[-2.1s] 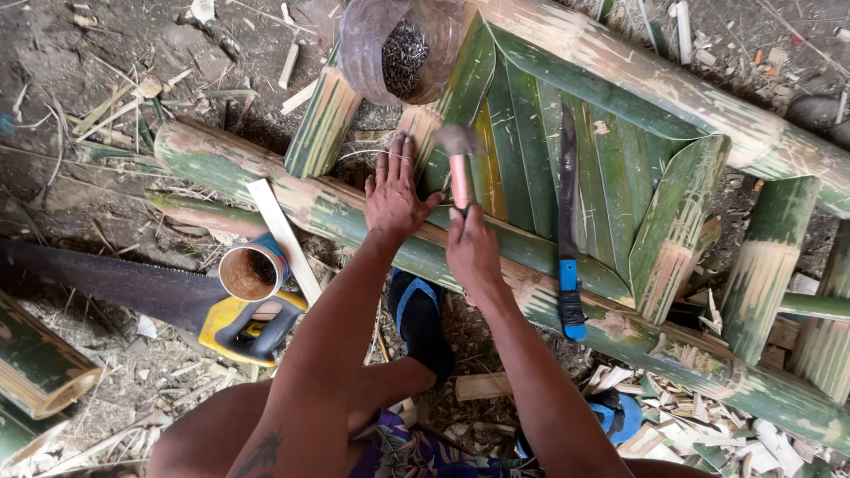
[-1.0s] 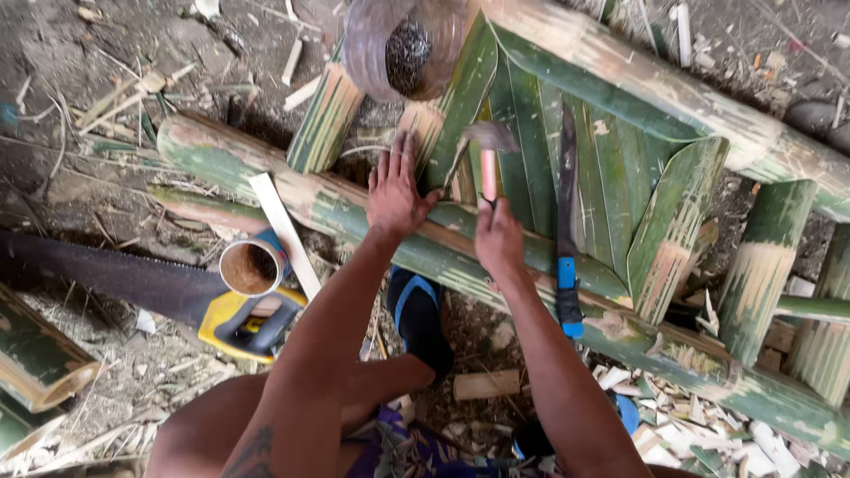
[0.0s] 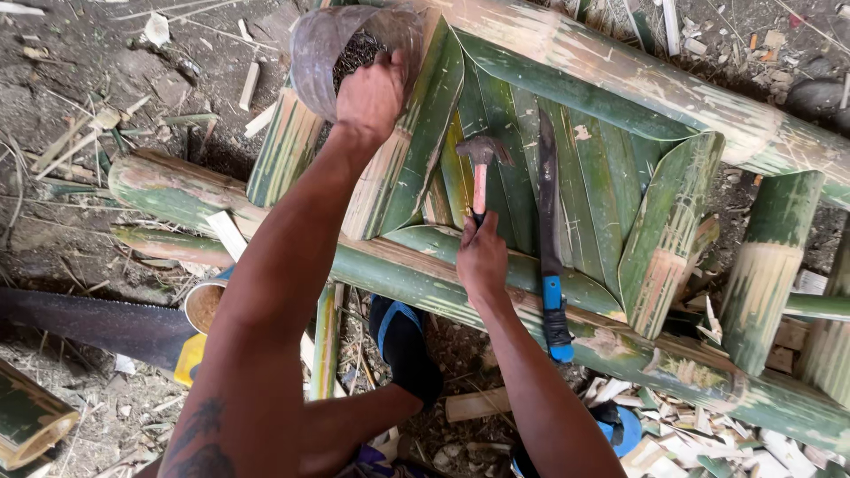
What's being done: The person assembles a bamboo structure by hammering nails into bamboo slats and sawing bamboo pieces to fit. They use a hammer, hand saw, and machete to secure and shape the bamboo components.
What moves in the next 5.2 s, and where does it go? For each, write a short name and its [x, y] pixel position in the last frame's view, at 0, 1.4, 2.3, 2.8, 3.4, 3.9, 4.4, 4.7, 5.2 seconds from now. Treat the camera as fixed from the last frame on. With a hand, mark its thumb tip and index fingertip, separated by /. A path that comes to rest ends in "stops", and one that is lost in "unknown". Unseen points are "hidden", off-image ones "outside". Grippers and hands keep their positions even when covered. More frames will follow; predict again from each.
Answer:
claw hammer: [479, 193] [473, 220] [458, 210] [460, 212] [460, 207] [473, 191] [487, 150] [491, 160] [498, 132]
left hand: [394, 66]/[387, 80] [424, 203]/[413, 175] [414, 202]/[403, 178] [378, 114]/[380, 103] [397, 73]/[397, 76] [422, 122]/[420, 116] [426, 121]/[424, 115] [420, 132]/[416, 107] [417, 139]/[401, 99]
right hand: [468, 221]/[480, 224] [461, 258]/[483, 234] [452, 248]/[461, 244] [451, 237]/[452, 236] [449, 233]/[454, 235] [466, 226]/[461, 234] [473, 178]/[477, 168] [476, 175]/[481, 166] [478, 163]/[481, 158]

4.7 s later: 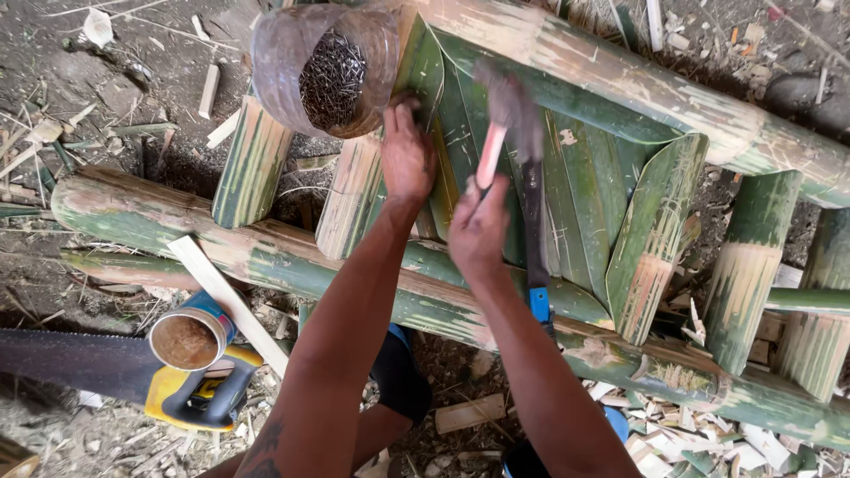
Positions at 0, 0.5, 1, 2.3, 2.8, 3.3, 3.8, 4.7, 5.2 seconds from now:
claw hammer: [490, 157] [495, 128] [464, 156] [327, 334] [322, 349] [342, 356] stops
plastic jug of nails: [327, 72] [327, 72] [327, 72] outside [211, 470] stops
blue-handled machete: [535, 239] [535, 239] [535, 239] [535, 239] [535, 239] [535, 239] [644, 271] [740, 414] [740, 414]
small blue and white cup: [191, 335] [191, 335] [191, 335] [191, 335] [174, 310] [196, 325] [197, 338] [197, 358] [197, 358]
green bamboo offcut: [807, 300] [807, 300] [807, 300] [807, 300] [807, 300] [807, 300] [807, 300] [807, 300] outside
left hand: [417, 128]/[413, 102] [414, 136]/[398, 94] [405, 151]/[389, 125] [149, 435]/[146, 426] [224, 316]/[220, 299] [236, 331]/[237, 334] [496, 273]/[481, 242] [641, 303]/[649, 291] [602, 253]/[602, 250]
right hand: [479, 171]/[483, 162] [478, 160]/[480, 154] [461, 187]/[471, 184] [325, 392]/[305, 370] [312, 391]/[292, 378] [432, 258]/[437, 230] [615, 303]/[635, 298] [724, 304]/[732, 302] [737, 243]/[747, 243]

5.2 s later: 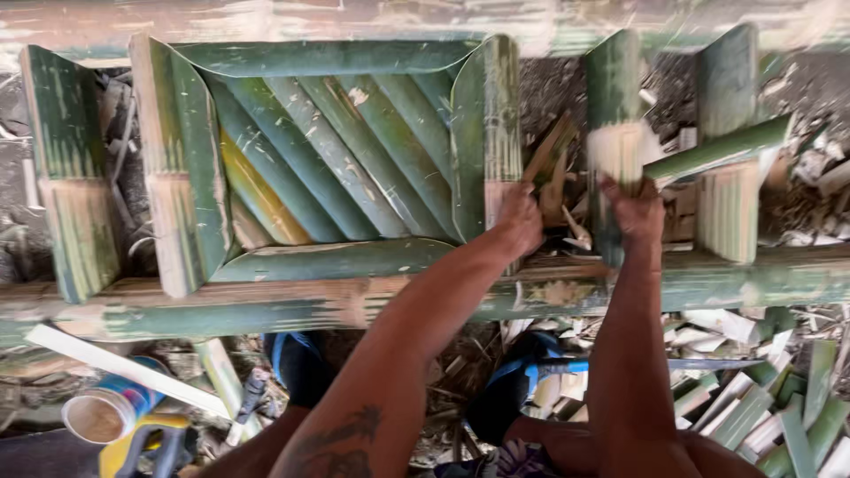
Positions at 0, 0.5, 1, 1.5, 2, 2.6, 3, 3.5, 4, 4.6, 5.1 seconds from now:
ladder-like bamboo frame with slat panel: [615, 149] [615, 149] [615, 149] [465, 214] [265, 182] [246, 167] [217, 200] [198, 182] [168, 170] stops
left hand: [492, 229]/[487, 227] [375, 250]/[365, 255] [461, 272]/[444, 257] [475, 245]/[432, 226] [255, 217]/[259, 200] [286, 225]/[211, 184] [239, 267]/[167, 209] [213, 255]/[156, 205] [192, 292]/[179, 255] [491, 401]/[503, 328] [292, 344]/[286, 299]
right hand: [604, 192]/[625, 186] [453, 209]/[458, 210] [619, 213]/[632, 200] [581, 226]/[596, 221] [387, 204]/[419, 201] [383, 208]/[399, 203] [352, 235]/[376, 226] [346, 228]/[377, 216] [366, 307]/[382, 262] [637, 433]/[650, 363] [308, 411]/[304, 364]

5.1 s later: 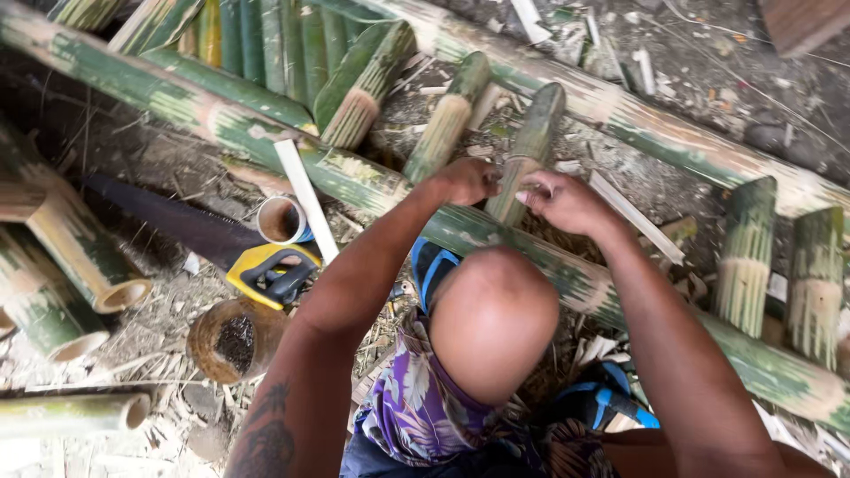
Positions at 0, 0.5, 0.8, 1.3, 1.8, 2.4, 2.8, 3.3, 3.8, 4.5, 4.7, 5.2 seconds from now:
ladder-like bamboo frame with slat panel: [449, 117] [449, 117] [449, 117] [449, 117] [449, 117] [449, 117] [449, 117] [449, 117] [449, 117] [449, 117] [449, 117] [416, 117]
slatted bamboo stool: hidden [349, 410] [349, 410] [349, 410] [349, 410] [349, 410] [349, 410] outside outside outside hidden hidden
left hand: [501, 190]/[500, 174] [319, 192]/[312, 189] [312, 228]/[297, 224] [308, 232]/[310, 231] [455, 154]/[458, 146] [344, 256]/[343, 253] outside outside outside [445, 172]/[425, 162] [475, 194]/[451, 202] [476, 194]/[446, 226]
right hand: [522, 199]/[521, 184] [413, 217]/[413, 203] [392, 222]/[393, 210] [421, 217]/[419, 205] [501, 177]/[501, 166] [378, 240]/[371, 230] [372, 362]/[362, 356] [436, 420]/[392, 396] [436, 427]/[405, 413] [480, 117]/[481, 102] [506, 138]/[525, 135] [487, 145]/[526, 122]

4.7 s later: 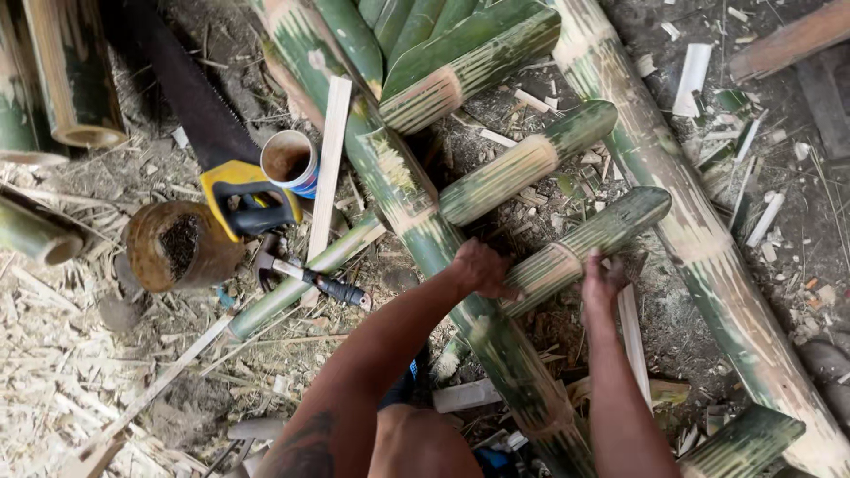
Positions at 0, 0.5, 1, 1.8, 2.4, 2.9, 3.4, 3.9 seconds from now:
ladder-like bamboo frame with slat panel: [529, 159] [522, 160] [532, 169] [560, 173] stops
left hand: [525, 296]/[495, 274] [525, 293]/[474, 297] [503, 228]/[505, 212] [564, 256]/[576, 237] [715, 451]/[703, 432] [630, 356]/[619, 333] [540, 313]/[518, 259] [517, 277]/[519, 255]
right hand: [595, 249]/[613, 252] [570, 240]/[624, 240] [583, 239]/[618, 251] [573, 254]/[590, 241] outside outside/[707, 447] [520, 433]/[561, 368] [541, 445]/[568, 415]

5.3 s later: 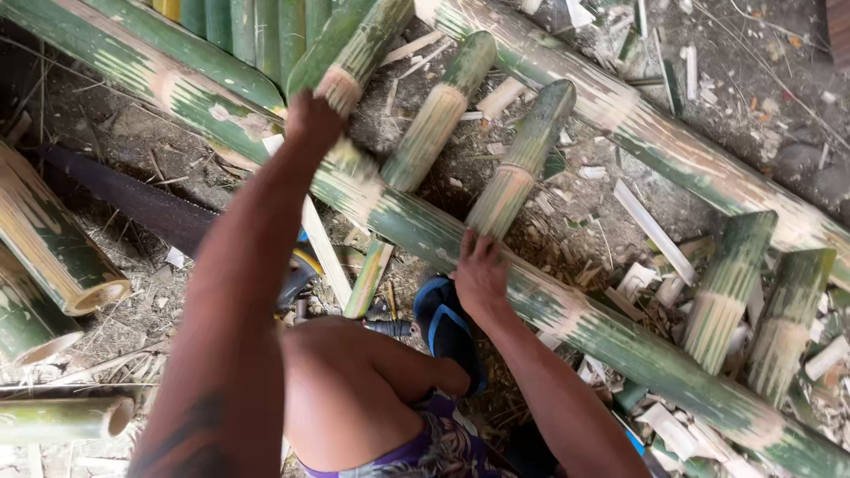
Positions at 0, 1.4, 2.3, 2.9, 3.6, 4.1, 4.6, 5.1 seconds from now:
claw hammer: [365, 325] [365, 325] [487, 311] [824, 442] outside outside [833, 443] [737, 442]
thin bamboo sliver: hidden [566, 167] [557, 128] hidden hidden hidden hidden hidden
left hand: [316, 144]/[335, 123] [531, 192]/[524, 174] [519, 170]/[523, 145] [691, 360]/[700, 328] [715, 379]/[730, 356] [699, 368]/[721, 354] [687, 357]/[727, 354] [647, 344]/[659, 325]
right hand: [450, 276]/[469, 233] [494, 286]/[492, 282] [505, 338]/[508, 329] [732, 443]/[732, 439] [794, 466]/outside [768, 454]/[833, 453] [733, 436]/[781, 431] [679, 410]/[706, 439]

